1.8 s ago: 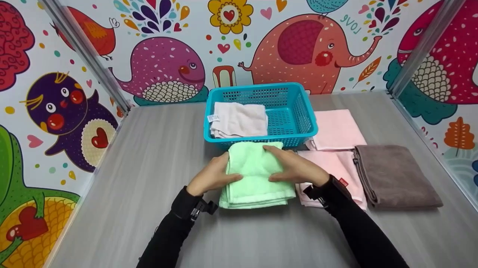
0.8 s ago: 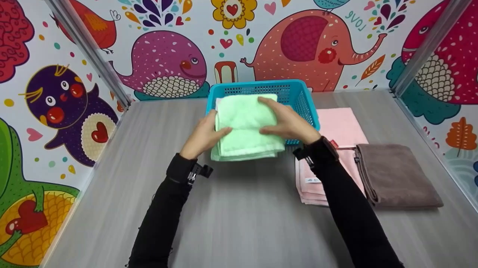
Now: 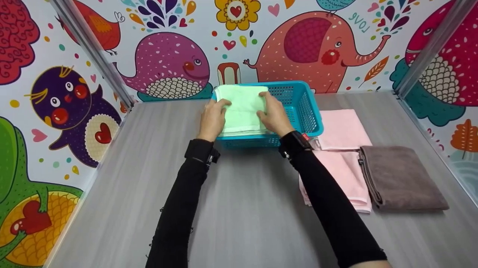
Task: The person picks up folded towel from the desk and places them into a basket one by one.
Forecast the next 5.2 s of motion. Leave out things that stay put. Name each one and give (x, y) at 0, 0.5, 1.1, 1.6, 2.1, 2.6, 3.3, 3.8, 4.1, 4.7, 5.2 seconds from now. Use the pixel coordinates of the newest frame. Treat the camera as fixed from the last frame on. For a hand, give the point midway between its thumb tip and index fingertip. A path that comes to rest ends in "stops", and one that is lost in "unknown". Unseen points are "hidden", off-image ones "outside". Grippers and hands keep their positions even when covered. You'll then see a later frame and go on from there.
pink folded towel with white label: (341, 177) (341, 177) (341, 177) (341, 177) (341, 177) (341, 177) (324, 182) (293, 184) stops
left hand: (229, 110) (228, 117) (228, 122) (228, 116) (229, 124) (227, 127) (227, 128) (227, 127) (232, 125) (266, 167) (271, 172)
right hand: (258, 106) (258, 119) (258, 123) (259, 120) (274, 111) (330, 148) (317, 177) (287, 177) (289, 173) (305, 168) (300, 169)

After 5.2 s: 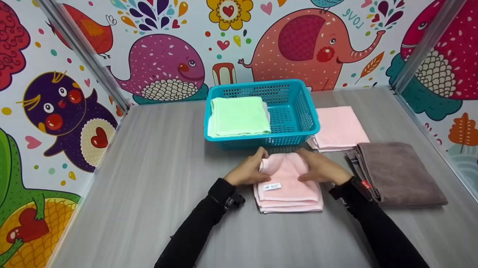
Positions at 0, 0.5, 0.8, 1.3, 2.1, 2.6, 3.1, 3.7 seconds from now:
pink folded towel with white label: (288, 182) (291, 184) (293, 182) (295, 154) (291, 105) (287, 118) (282, 118) (283, 119)
left hand: (268, 172) (270, 171) (272, 167) (264, 139) (275, 104) (278, 124) (278, 131) (267, 114)
right hand: (298, 168) (298, 169) (300, 163) (310, 136) (307, 100) (296, 115) (296, 121) (296, 109)

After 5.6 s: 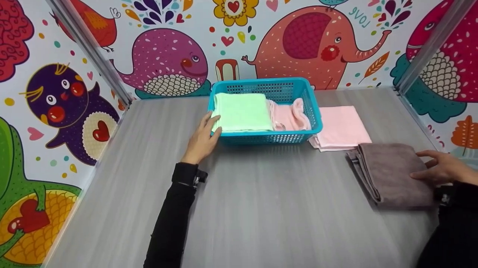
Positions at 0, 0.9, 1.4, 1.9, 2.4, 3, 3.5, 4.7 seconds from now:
brown folded towel: (393, 175) (302, 176) (284, 177) (283, 176) (284, 177) (289, 153) (292, 100) (286, 112)
left hand: (220, 124) (220, 125) (231, 149) (266, 170) (268, 163) (269, 141) (271, 97) (277, 120)
right hand: (413, 169) (318, 170) (300, 166) (296, 168) (295, 170) (304, 143) (308, 93) (297, 114)

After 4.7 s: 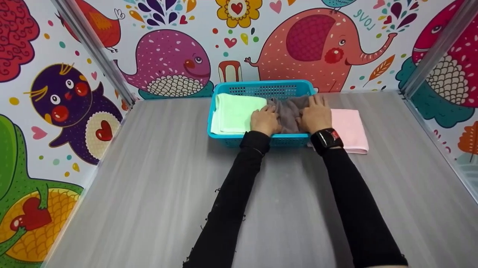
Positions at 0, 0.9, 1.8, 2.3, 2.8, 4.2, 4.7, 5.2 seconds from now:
pink folded towel: (347, 130) (347, 130) (340, 157) (343, 177) (300, 183) (283, 181) (283, 180) (290, 167)
left hand: (279, 122) (257, 117) (240, 129) (241, 129) (241, 129) (262, 177) (262, 177) (264, 166)
right hand: (299, 117) (323, 106) (338, 160) (341, 177) (299, 183) (287, 172) (292, 167) (298, 155)

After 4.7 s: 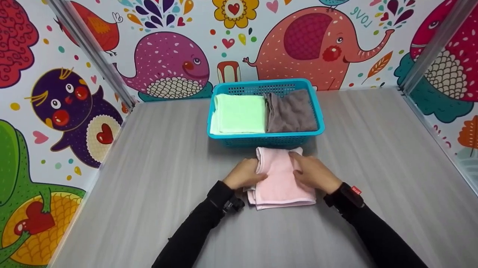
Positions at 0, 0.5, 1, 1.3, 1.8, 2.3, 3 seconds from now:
pink folded towel: (282, 178) (285, 166) (286, 147) (292, 112) (295, 102) (293, 110) hidden
left hand: (263, 176) (265, 165) (265, 143) (269, 112) (274, 104) (274, 106) unknown
right hand: (293, 166) (298, 154) (298, 133) (305, 100) (307, 96) (304, 104) unknown

